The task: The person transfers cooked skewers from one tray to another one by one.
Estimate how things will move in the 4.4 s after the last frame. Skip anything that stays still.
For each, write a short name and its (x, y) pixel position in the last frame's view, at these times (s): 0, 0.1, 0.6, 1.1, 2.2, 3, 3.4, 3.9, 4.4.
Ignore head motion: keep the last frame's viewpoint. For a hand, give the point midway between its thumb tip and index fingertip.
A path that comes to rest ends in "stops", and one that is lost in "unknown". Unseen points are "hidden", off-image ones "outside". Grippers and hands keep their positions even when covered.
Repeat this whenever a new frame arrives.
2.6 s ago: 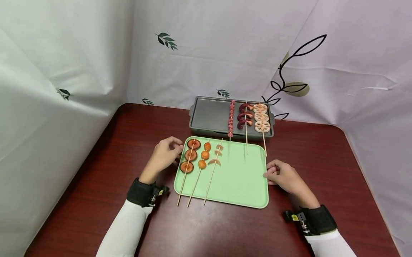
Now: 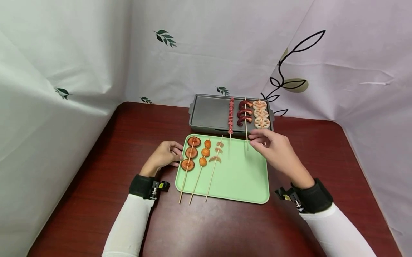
red meat cube skewer: (230, 122) (230, 122) (230, 122) (231, 123) (228, 122) (222, 125) (219, 133) (222, 145) (230, 159)
right hand: (252, 138) (249, 138) (236, 141) (232, 144) (238, 140) (237, 149) (237, 161) (236, 175) (242, 188)

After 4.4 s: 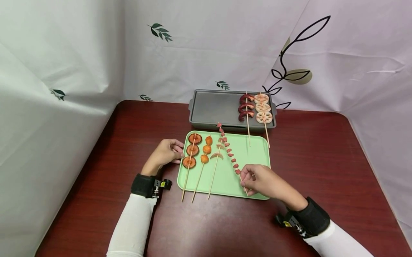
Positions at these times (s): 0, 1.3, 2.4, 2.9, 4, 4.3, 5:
red meat cube skewer: (231, 156) (230, 165) stops
right hand: (244, 186) (233, 193) (242, 169) (253, 134) (250, 135) stops

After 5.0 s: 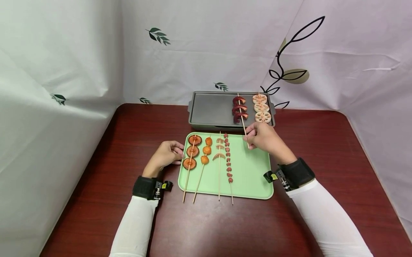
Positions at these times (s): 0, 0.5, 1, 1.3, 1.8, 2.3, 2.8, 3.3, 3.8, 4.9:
dark red octopus tentacle skewer: (241, 116) (242, 116) (244, 125) (244, 134) (245, 151) (245, 162) (244, 162) (241, 162) stops
right hand: (248, 136) (249, 138) (255, 151) (256, 162) (257, 182) (257, 192) (252, 191) (247, 192) (244, 190) (267, 135)

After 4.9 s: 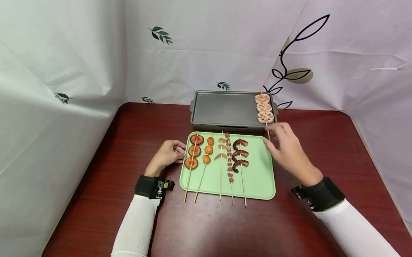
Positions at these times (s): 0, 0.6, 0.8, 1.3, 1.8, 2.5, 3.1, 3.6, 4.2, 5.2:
lotus root slice skewer: (265, 114) (265, 114) (264, 114) (263, 115) (265, 115) (272, 128) (266, 143) (265, 158) (263, 170) hidden
right hand: (269, 135) (273, 134) (271, 135) (270, 136) (270, 140) (270, 157) (268, 174) (266, 190) (270, 203) unknown

